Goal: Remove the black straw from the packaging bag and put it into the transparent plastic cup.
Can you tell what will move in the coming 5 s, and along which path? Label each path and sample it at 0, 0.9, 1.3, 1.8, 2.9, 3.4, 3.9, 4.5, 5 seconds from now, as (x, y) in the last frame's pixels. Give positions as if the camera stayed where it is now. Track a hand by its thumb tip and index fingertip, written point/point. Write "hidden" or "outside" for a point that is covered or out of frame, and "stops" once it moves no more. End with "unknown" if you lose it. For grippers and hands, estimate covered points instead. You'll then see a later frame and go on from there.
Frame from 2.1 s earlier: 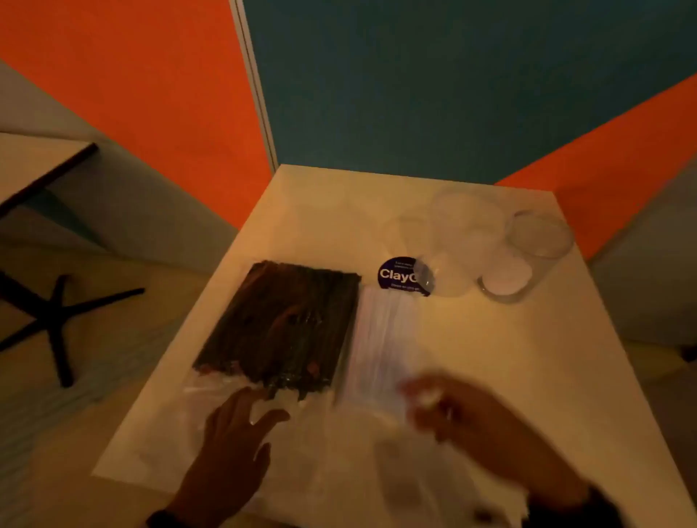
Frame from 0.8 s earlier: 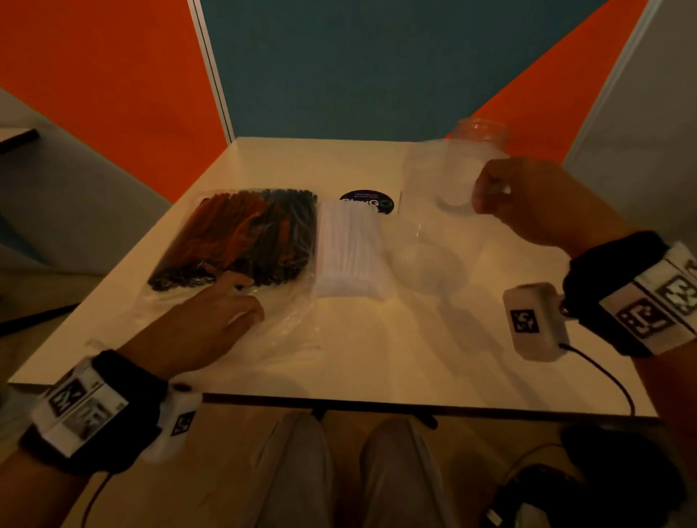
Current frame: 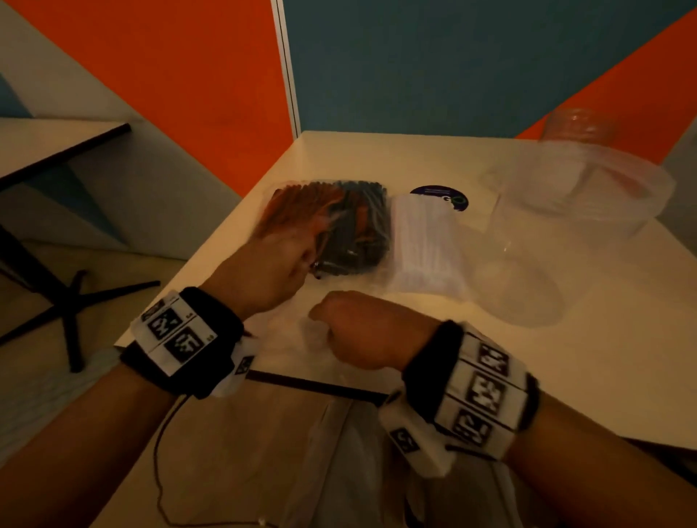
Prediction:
clear packaging bag of black straws: (321, 245) (322, 238) (324, 236) (318, 230) stops
bundle of black straws: hidden hidden (353, 255) (399, 242) (402, 219) hidden hidden (560, 215) (559, 221)
left hand: (302, 263)/(320, 246) (328, 235)/(337, 218) (325, 240)/(335, 223) (416, 271)/(429, 249) (431, 280)/(432, 235) unknown
right hand: (328, 335)/(318, 319) (316, 255)/(326, 240) (351, 283)/(342, 266) (368, 261)/(351, 252) (361, 215)/(373, 189) unknown

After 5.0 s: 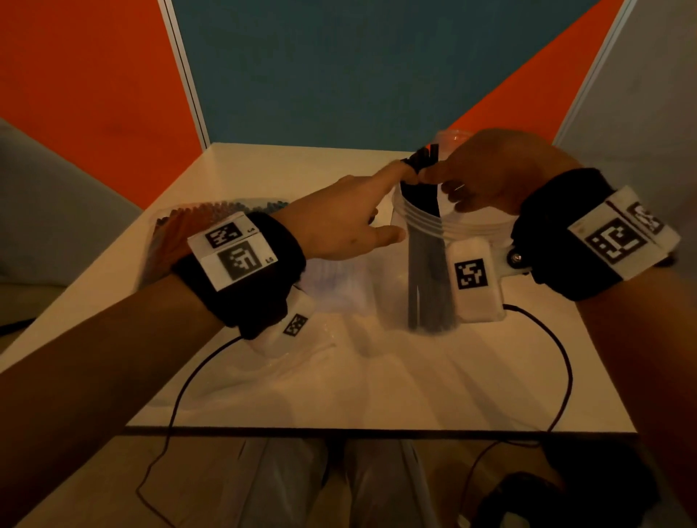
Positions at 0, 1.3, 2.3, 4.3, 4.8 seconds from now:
clear packaging bag of black straws: (196, 250) (204, 265) (203, 268) (203, 257) (203, 257)
bundle of black straws: hidden hidden (240, 275) hidden (477, 166)
left hand: (409, 232)/(418, 175) (217, 247)/(238, 235) (227, 257)/(240, 248) (345, 169)/(343, 146) (402, 254)/(428, 193)
right hand: (415, 176)/(431, 177) (224, 298)/(239, 289) (236, 289)/(239, 294) unknown

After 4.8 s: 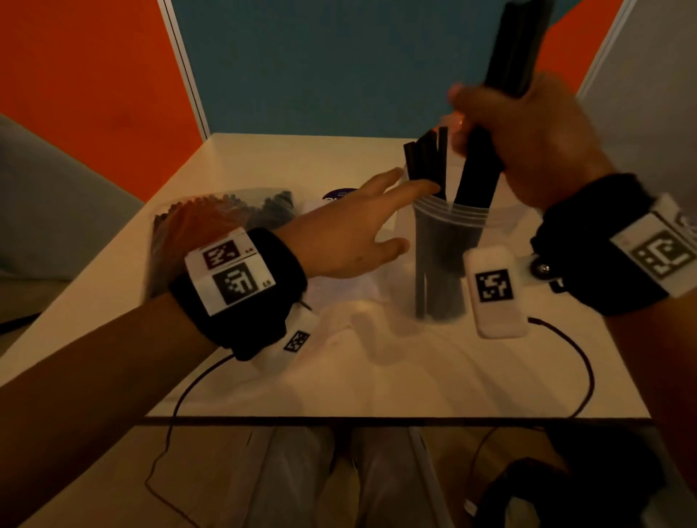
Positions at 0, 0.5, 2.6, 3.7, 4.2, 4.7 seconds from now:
clear packaging bag of black straws: (207, 242) (207, 242) (179, 257) (177, 265) stops
bundle of black straws: (488, 147) (450, 190) hidden hidden hidden hidden
bundle of black straws: hidden hidden hidden (278, 219) (261, 243) (269, 236)
left hand: (409, 241)/(436, 177) (410, 244)/(429, 175) (205, 245)/(223, 230) (300, 255)/(298, 263) (307, 293)/(311, 260) (315, 290)/(311, 304)
right hand: (450, 94)/(461, 109) (393, 172)/(411, 177) (232, 287)/(241, 277) (230, 246)/(244, 195) (200, 229)/(214, 235) (209, 172)/(271, 69)

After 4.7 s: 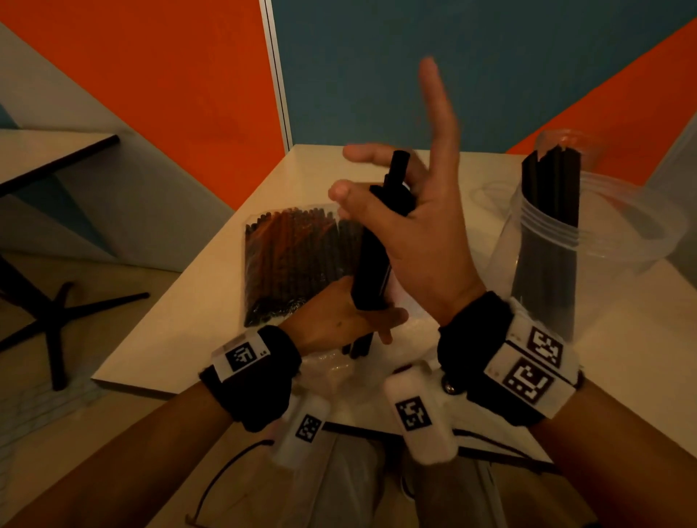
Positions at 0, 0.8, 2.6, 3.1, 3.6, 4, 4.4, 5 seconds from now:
clear packaging bag of black straws: (300, 272) (300, 272) (324, 273) (302, 272) (298, 274) (307, 274) (299, 275) (299, 275)
bundle of black straws: (378, 250) (418, 202) hidden hidden hidden hidden hidden hidden
bundle of black straws: hidden hidden hidden hidden hidden (366, 289) (446, 318) (404, 251)
left hand: (413, 307)/(401, 319) (409, 333)/(406, 282) (339, 281)/(343, 279) (339, 266)/(348, 262) (347, 270)/(354, 266) (353, 275)/(361, 269) (415, 354)/(440, 260) (429, 279)/(435, 272)
right hand: (343, 189)/(410, 93) (381, 141)/(391, 165) (454, 185)/(437, 145) unknown

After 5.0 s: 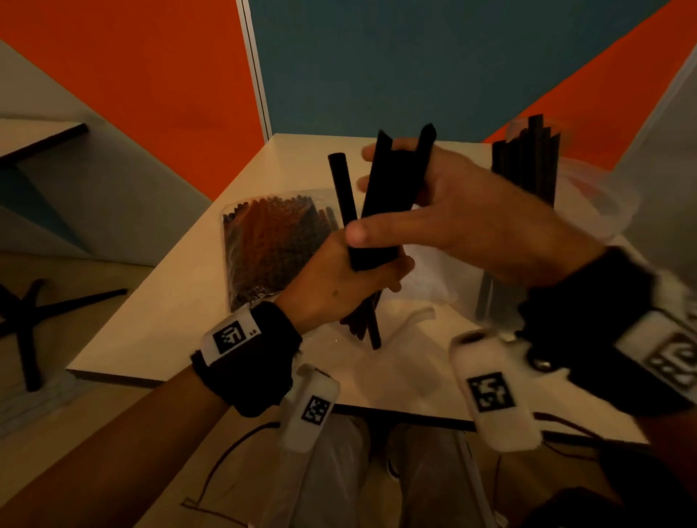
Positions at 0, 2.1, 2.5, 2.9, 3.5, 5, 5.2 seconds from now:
clear packaging bag of black straws: (278, 256) hidden (296, 253) (292, 252) (282, 255) (276, 265) (278, 263)
bundle of black straws: (378, 229) hidden (570, 187) (537, 215) hidden hidden hidden

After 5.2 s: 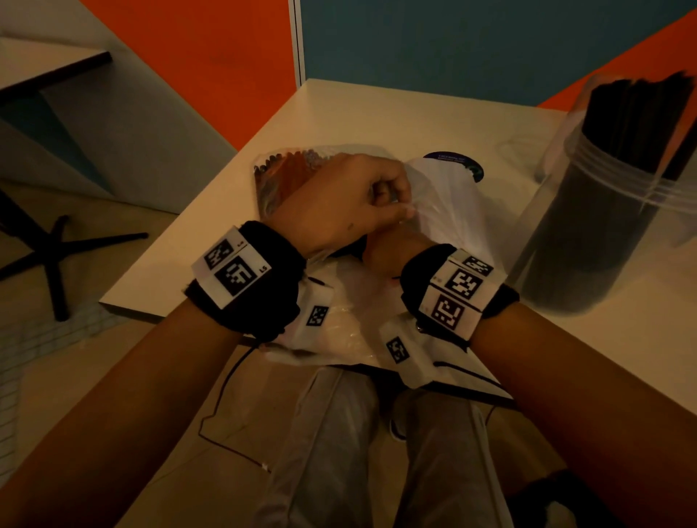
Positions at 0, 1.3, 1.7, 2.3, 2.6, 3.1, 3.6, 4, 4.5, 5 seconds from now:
bundle of black straws: hidden (410, 246) (464, 250) (466, 151) (434, 136) (408, 176) (418, 192) (435, 184) (558, 142) outside
left hand: (411, 207)/(407, 203) (388, 239)/(432, 222) (484, 272)/(504, 228) (460, 189)/(473, 171) (447, 182)/(453, 140) (439, 223)/(436, 197) (448, 254)/(426, 232) (453, 252)/(427, 231) (467, 228)/(463, 186) (407, 226)/(428, 216)
right hand: (366, 247)/(371, 245) (419, 259)/(414, 267) (473, 265)/(456, 275) (521, 89)/(447, 102) (388, 119)/(401, 139) (370, 150)/(374, 151) (382, 140)/(385, 155) (407, 132)/(404, 146) unknown

